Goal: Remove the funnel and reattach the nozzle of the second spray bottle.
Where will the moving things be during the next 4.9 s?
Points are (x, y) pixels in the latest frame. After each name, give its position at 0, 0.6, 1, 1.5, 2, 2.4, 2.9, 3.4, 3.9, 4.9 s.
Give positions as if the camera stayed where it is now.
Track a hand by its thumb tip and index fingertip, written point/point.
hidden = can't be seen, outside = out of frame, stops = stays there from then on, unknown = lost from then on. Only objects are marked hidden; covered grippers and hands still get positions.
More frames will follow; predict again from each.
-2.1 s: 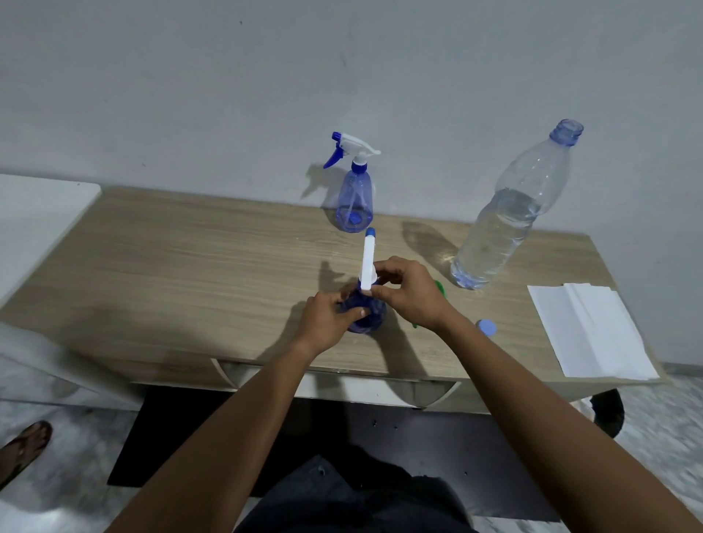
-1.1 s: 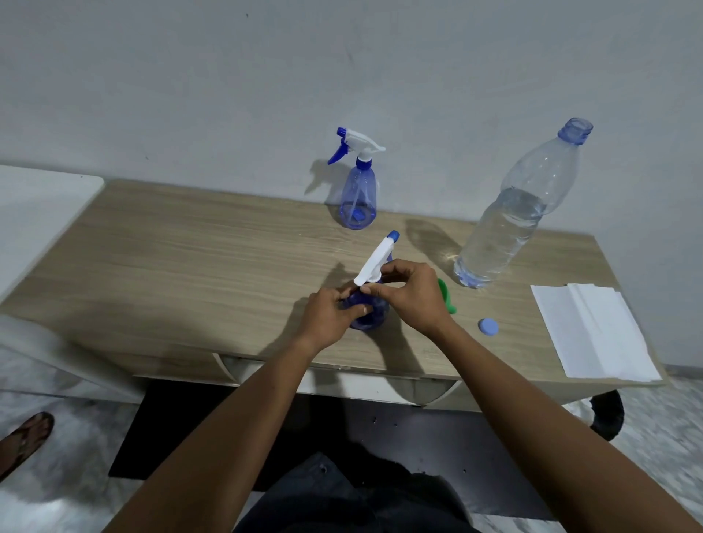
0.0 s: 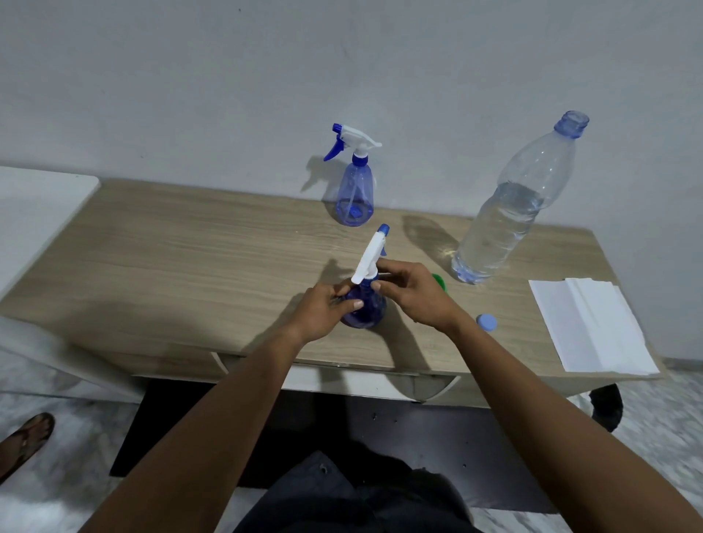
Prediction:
round blue spray bottle: (365, 308) (364, 308) (366, 307) (366, 308) (366, 307) (367, 307) (366, 307) (366, 307) (365, 307) (359, 330)
left hand: (360, 303)/(363, 292) (356, 305)/(361, 289) (359, 304)/(361, 294) (359, 304)/(361, 296) (360, 304)/(361, 297) (359, 304)/(363, 291) (360, 304)/(362, 297) (360, 303)/(363, 293) (361, 303)/(361, 292) (363, 310)/(361, 309)
right hand: (376, 286)/(365, 267) (359, 289)/(376, 278) (377, 285)/(367, 268) (362, 293)/(375, 275) (372, 284)/(360, 270) (361, 290)/(374, 273) (369, 286)/(361, 273) (374, 287)/(366, 268) (370, 287)/(365, 272) (347, 281)/(347, 273)

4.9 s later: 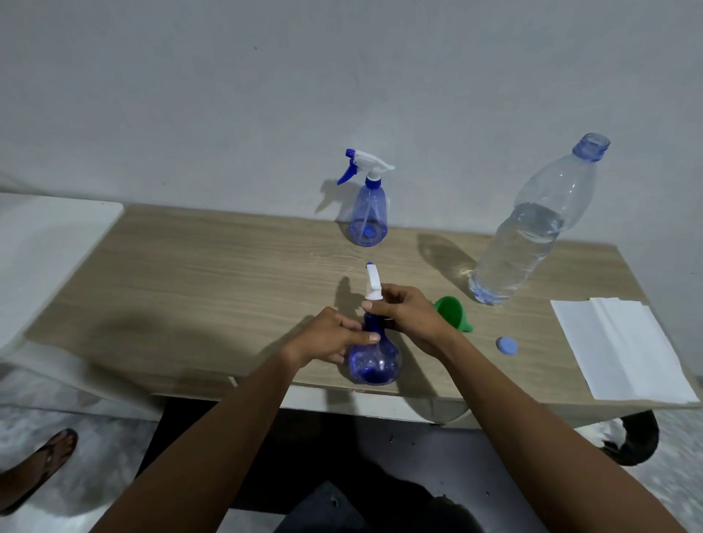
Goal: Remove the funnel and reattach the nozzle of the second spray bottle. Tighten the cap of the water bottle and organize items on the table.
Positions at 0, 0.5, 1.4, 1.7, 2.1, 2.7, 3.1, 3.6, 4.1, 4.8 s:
round blue spray bottle: (375, 357) (373, 356) (374, 349) (388, 295) (408, 249) (413, 225) (415, 221) (429, 229) stops
white and blue spray nozzle: (373, 282) (376, 283) (378, 275) (402, 226) (423, 200) (420, 187) (422, 183) (428, 185) stops
blue bottle cap: (506, 345) (506, 345) (506, 345) (506, 345) (506, 345) (506, 345) (506, 345) (506, 345) (513, 346) (633, 166)
clear plastic water bottle: (534, 224) (534, 224) (534, 224) (534, 224) (534, 224) (534, 224) (534, 224) (534, 224) (534, 224) (547, 233)
left hand: (378, 335)/(376, 334) (378, 333)/(376, 333) (377, 328)/(374, 328) (379, 296)/(376, 275) (406, 270)/(403, 247) (407, 240)/(406, 233) (404, 252)/(405, 244) (491, 283)/(462, 253) (544, 268)/(497, 237) (589, 211)/(531, 168)
right hand: (362, 306)/(361, 297) (364, 302)/(366, 302) (366, 299)/(371, 287) (392, 258)/(398, 247) (414, 240)/(420, 223) (422, 229)/(422, 213) (418, 230)/(420, 212) (510, 318)/(515, 299) (505, 357)/(505, 342) (630, 172)/(621, 156)

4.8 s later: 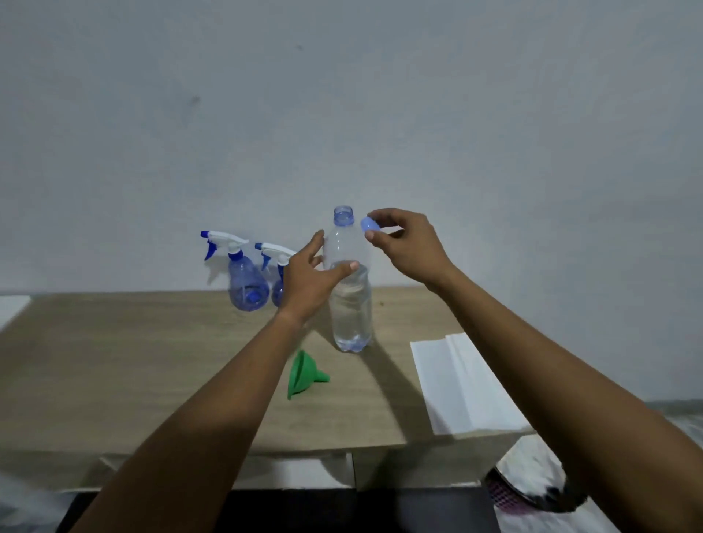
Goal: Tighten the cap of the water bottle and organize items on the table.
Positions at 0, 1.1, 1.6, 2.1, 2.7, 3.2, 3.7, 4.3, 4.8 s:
blue bottle cap: (370, 225) (342, 209) (343, 213) (342, 212) (342, 211) (345, 214) (349, 212) (348, 213) (362, 189)
clear plastic water bottle: (348, 282) (348, 281) (347, 281) (346, 282) (347, 282) (347, 281) (349, 275) (349, 274) (361, 245)
green plastic funnel: (304, 374) (304, 374) (304, 374) (304, 374) (304, 374) (304, 374) (312, 371) (303, 340) (327, 296)
left hand: (356, 262)/(322, 232) (351, 258)/(325, 233) (351, 259)/(326, 232) (350, 259)/(326, 231) (350, 260)/(326, 234) (344, 290)/(320, 256) (314, 394)/(319, 340) (310, 356)/(297, 331) (339, 299)/(323, 293)
right hand: (368, 231)/(369, 218) (326, 219)/(357, 213) (339, 220)/(345, 214) (337, 221)/(331, 209) (321, 214)/(359, 216) (338, 244)/(362, 236) (332, 308)/(359, 269) (335, 317)/(361, 279) (347, 279)/(370, 250)

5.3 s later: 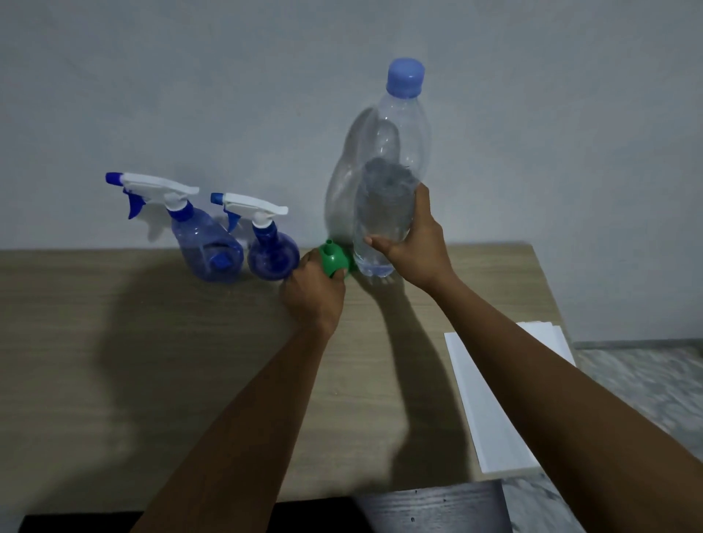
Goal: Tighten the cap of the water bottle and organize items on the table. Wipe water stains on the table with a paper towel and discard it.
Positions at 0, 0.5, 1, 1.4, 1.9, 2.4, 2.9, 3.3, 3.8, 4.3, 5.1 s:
white paper towel sheet: (497, 401) (497, 401) (497, 401) (497, 401) (504, 382) (556, 368) (580, 383) (597, 388) (629, 383) (525, 357) (219, 364)
left hand: (344, 267)/(324, 261) (356, 301)/(334, 282) (516, 416)/(502, 375) (501, 427)/(485, 383) (467, 428)/(449, 388) (515, 434)/(497, 386) (546, 443)/(527, 383) (543, 443)/(530, 381) (545, 444)/(542, 392) (458, 419)/(442, 377) (137, 409)/(115, 361)
right hand: (364, 236)/(402, 182) (403, 286)/(434, 248) (552, 401)/(567, 374) (539, 441)/(547, 408) (500, 448)/(500, 431) (604, 397)/(611, 399) (645, 413)/(636, 419) (671, 420)/(680, 436) outside/(695, 396) (538, 368)/(554, 380) (173, 369)/(174, 325)

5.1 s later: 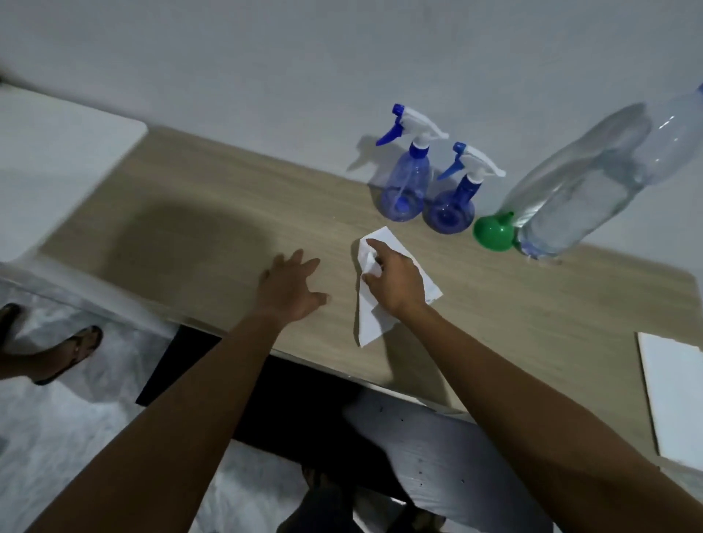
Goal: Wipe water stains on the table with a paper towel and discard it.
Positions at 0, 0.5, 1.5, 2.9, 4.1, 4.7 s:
white paper towel sheet: (387, 286) (380, 283) (369, 256) (374, 300) (473, 264) (454, 242)
left hand: (330, 297)/(315, 256) (332, 297)/(318, 251) (339, 306)/(335, 257) (336, 351)/(335, 284) (442, 341)/(436, 273) (441, 341)/(438, 273)
right hand: (364, 276)/(370, 242) (371, 273)/(370, 274) (381, 279)/(367, 258) (372, 328)/(367, 308) (494, 256)/(487, 257) (467, 266)/(461, 248)

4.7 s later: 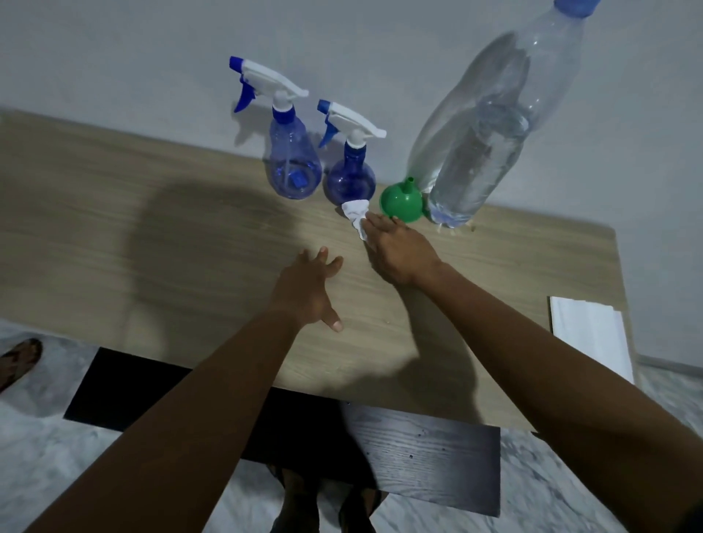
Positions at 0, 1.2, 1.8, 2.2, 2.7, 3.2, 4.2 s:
white paper towel sheet: (358, 217) (373, 241) (364, 259) (378, 307) (385, 361) (408, 341) (381, 247)
left hand: (339, 329)/(338, 254) (338, 329)/(338, 253) (339, 329)/(333, 254) (347, 374)/(338, 295) (349, 380)/(339, 301) (367, 411)/(364, 316) (301, 335)/(291, 277)
right hand: (370, 242)/(365, 222) (384, 254)/(382, 236) (368, 286)/(365, 267) (384, 342)/(380, 316) (413, 380)/(402, 373) (435, 362)/(420, 345) (400, 276)/(393, 275)

